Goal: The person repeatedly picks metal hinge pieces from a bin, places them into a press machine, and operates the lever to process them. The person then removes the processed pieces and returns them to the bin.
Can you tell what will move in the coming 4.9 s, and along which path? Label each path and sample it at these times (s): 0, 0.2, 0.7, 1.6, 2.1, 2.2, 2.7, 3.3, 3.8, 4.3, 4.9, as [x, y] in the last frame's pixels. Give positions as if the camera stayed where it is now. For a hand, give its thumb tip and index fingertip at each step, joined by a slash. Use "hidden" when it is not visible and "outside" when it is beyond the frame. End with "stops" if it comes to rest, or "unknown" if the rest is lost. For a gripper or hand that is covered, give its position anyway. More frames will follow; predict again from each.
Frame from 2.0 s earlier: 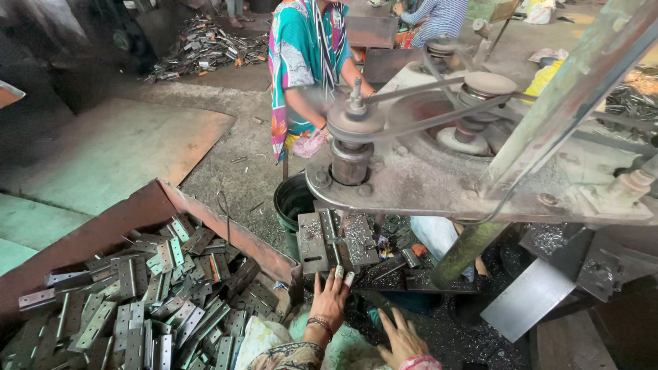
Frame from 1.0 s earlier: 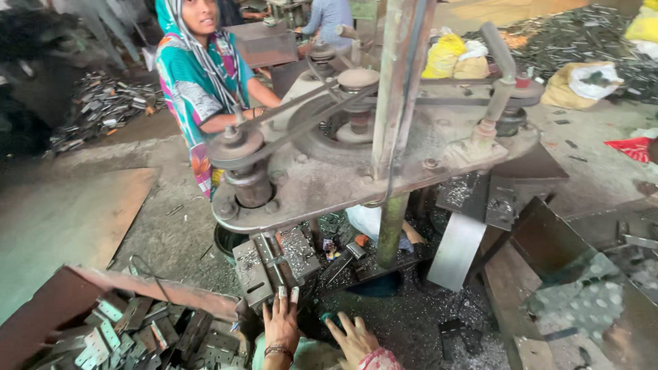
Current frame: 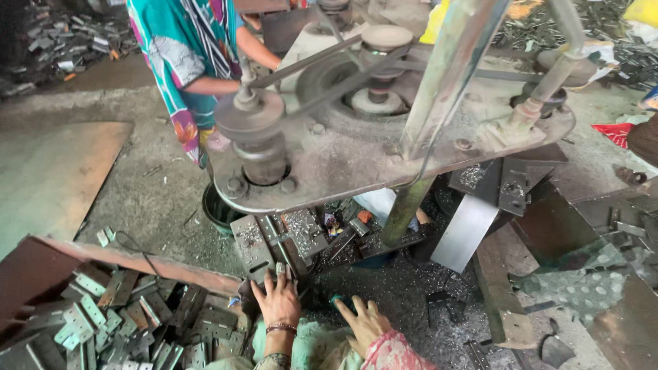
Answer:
steel butt hinge: [280, 242] [283, 243] [279, 241] [279, 238] [278, 237] [280, 236] [279, 234] [277, 235] [291, 263] [304, 276] [303, 258]
press lever with teal cloth-wrapped handle: [338, 302] [338, 309] [343, 319] [346, 332] [342, 326] [343, 325] [341, 327] [342, 341] [342, 322] [341, 317] [331, 307]
left hand: [294, 283]/[286, 267] [294, 284]/[290, 267] [290, 278]/[288, 271] [289, 267]/[285, 251] [284, 258]/[282, 254] [284, 258]/[281, 252] [284, 256]/[282, 251] [282, 254]/[279, 248] [296, 291]/[292, 278] [300, 294]/[297, 277] [278, 273]/[267, 251]
right hand: [355, 342]/[339, 299] [351, 341]/[341, 297] [349, 336]/[351, 304] [350, 343]/[352, 313] [352, 346]/[353, 314] [351, 342]/[350, 308] [350, 343]/[352, 310] [349, 352]/[351, 318] [347, 335]/[349, 303] [346, 326]/[348, 298] [324, 266]/[321, 255]

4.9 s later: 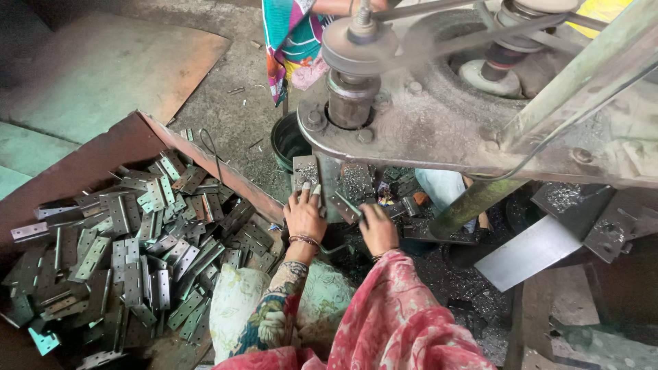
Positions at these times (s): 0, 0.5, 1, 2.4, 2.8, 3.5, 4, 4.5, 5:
steel butt hinge: [347, 207] [334, 203] [332, 199] [326, 182] [327, 176] stops
press lever with teal cloth-wrapped handle: [360, 259] [365, 267] [372, 280] [366, 288] [367, 278] [369, 280] [375, 277] [378, 262] [381, 267]
left hand: [321, 212]/[316, 189] [340, 226]/[331, 221] [335, 219]/[330, 214] [324, 204]/[322, 200] [329, 206]/[326, 203] [327, 206]/[326, 198] [318, 208]/[314, 195] [203, 310]/[199, 301] [228, 296]/[224, 286]
right hand: [364, 221]/[365, 209] [363, 273]/[368, 251] [372, 296]/[379, 266] [364, 301]/[374, 275] [367, 293]/[376, 268] [365, 293]/[377, 268] [370, 290]/[379, 261] [375, 275]/[383, 248] [379, 280]/[387, 252]

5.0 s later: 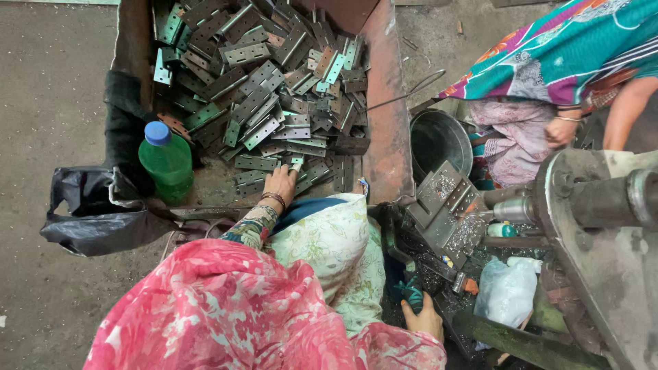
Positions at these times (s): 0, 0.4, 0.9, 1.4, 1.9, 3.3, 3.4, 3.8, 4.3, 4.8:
steel butt hinge: [462, 197] [462, 197] [462, 197] [462, 197] [462, 197] [473, 191] [473, 184] [472, 184] [480, 171] hidden
steel butt hinge: [308, 178] [308, 177] [417, 167] [439, 218] [437, 224] [443, 217] [444, 212] [445, 210] [458, 201] [461, 194]
press lever with teal cloth-wrapped handle: [412, 296] [408, 295] [403, 294] [404, 294] [403, 295] [398, 294] [402, 289] [383, 294] stops
left hand: [290, 184]/[294, 174] [291, 181]/[294, 160] [414, 170]/[425, 145] [430, 233]/[434, 216] [426, 247]/[424, 232] [427, 228]/[425, 219] [430, 226]/[429, 217] [431, 222]/[433, 212] [434, 216]/[434, 206] [440, 215]/[437, 207]
right hand: [403, 303]/[426, 292] [399, 301]/[421, 290] [392, 298]/[416, 288] [392, 298]/[418, 290] [392, 300]/[417, 290] [386, 299]/[410, 290] [390, 299]/[413, 290] [374, 299]/[397, 292] [369, 300]/[391, 295] [373, 297]/[397, 292]

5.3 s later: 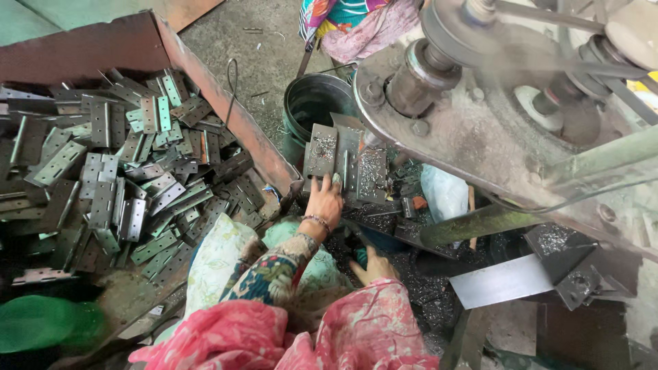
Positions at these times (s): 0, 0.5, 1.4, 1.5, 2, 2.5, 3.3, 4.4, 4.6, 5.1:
steel butt hinge: [345, 172] [343, 193] [341, 191] [342, 187] [347, 177] [340, 172] [345, 156] [354, 155] [346, 148] [346, 148]
press lever with teal cloth-wrapped handle: [361, 256] [357, 257] [362, 255] [363, 255] [366, 254] [354, 267] [356, 268] [360, 264] [355, 262] [361, 264]
left hand: [340, 203]/[336, 195] [335, 215]/[336, 202] [318, 196]/[325, 179] [314, 200]/[321, 178] [343, 202]/[341, 192] [335, 195]/[333, 187] [339, 174]/[339, 163] [343, 179]/[346, 165] [283, 180]/[285, 164] [207, 229]/[206, 215]
right hand: [352, 263]/[371, 247] [348, 264]/[365, 247] [345, 207]/[341, 193] [343, 213]/[338, 195] [361, 259]/[371, 237] [349, 279]/[363, 254] [350, 280]/[366, 257] [354, 280]/[370, 260] [350, 274]/[366, 252] [355, 275]/[370, 251]

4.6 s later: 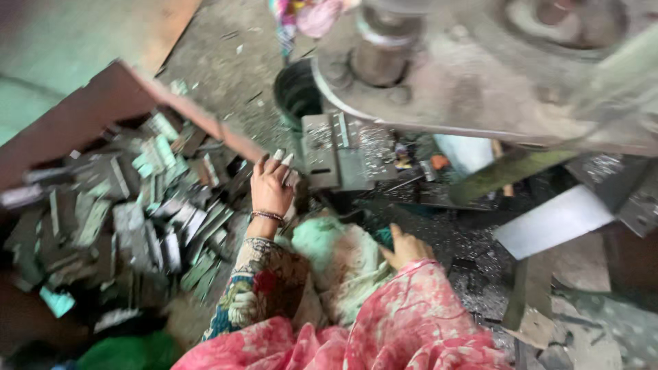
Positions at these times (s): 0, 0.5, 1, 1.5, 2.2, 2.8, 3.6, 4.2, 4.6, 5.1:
steel butt hinge: hidden hidden hidden hidden [240, 220] [344, 161] [348, 159] [345, 153] [338, 151] [345, 149]
press lever with teal cloth-wrapped handle: [385, 237] [392, 238] [392, 239] [391, 236] [382, 237] [380, 235] [383, 238] [381, 247] [373, 250] [380, 251]
left hand: [290, 178]/[287, 162] [241, 240]/[236, 227] [246, 237]/[241, 220] [245, 238]/[242, 221] [245, 236]/[226, 219] [338, 188]/[341, 166] [356, 184]/[351, 174] [354, 177]/[348, 170] [348, 183]/[346, 171] [345, 172]/[343, 165]
right hand: [382, 251]/[394, 225] [387, 250]/[398, 222] [387, 250]/[397, 222] [386, 248]/[396, 221] [378, 249]/[390, 223] [380, 249]/[390, 220] [381, 253]/[392, 223] [382, 259]/[390, 233] [373, 262]/[382, 233] [380, 265]/[389, 239]

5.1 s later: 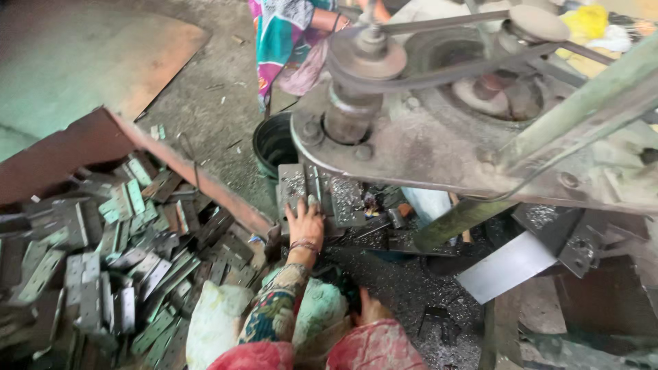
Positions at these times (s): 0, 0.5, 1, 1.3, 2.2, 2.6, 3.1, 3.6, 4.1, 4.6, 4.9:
steel butt hinge: [319, 198] [312, 190] [319, 183] [316, 184] [319, 222] [330, 235] [324, 220] [315, 211] [316, 201] [316, 195] [315, 191]
press lever with teal cloth-wrapped handle: [354, 299] [350, 284] [357, 287] [354, 306] [352, 287] [357, 269] [354, 277] [352, 284] [355, 290] [357, 291] [352, 306]
left hand: [319, 219]/[317, 213] [308, 212]/[306, 205] [316, 214]/[316, 203] [315, 211]/[316, 199] [314, 248]/[312, 236] [322, 239]/[321, 229] [305, 224]/[302, 208] [315, 237]/[313, 228] [315, 227]/[314, 222] [313, 218]/[312, 209] [313, 213]/[312, 205]
right hand: [354, 313]/[362, 286] [349, 303]/[358, 277] [357, 305]/[367, 279] [353, 318]/[362, 292] [349, 300]/[361, 275] [353, 259]/[362, 244] [338, 239]/[335, 225] [347, 293]/[354, 270] [356, 307]/[362, 279] [356, 307]/[366, 279] [350, 319]/[359, 291]

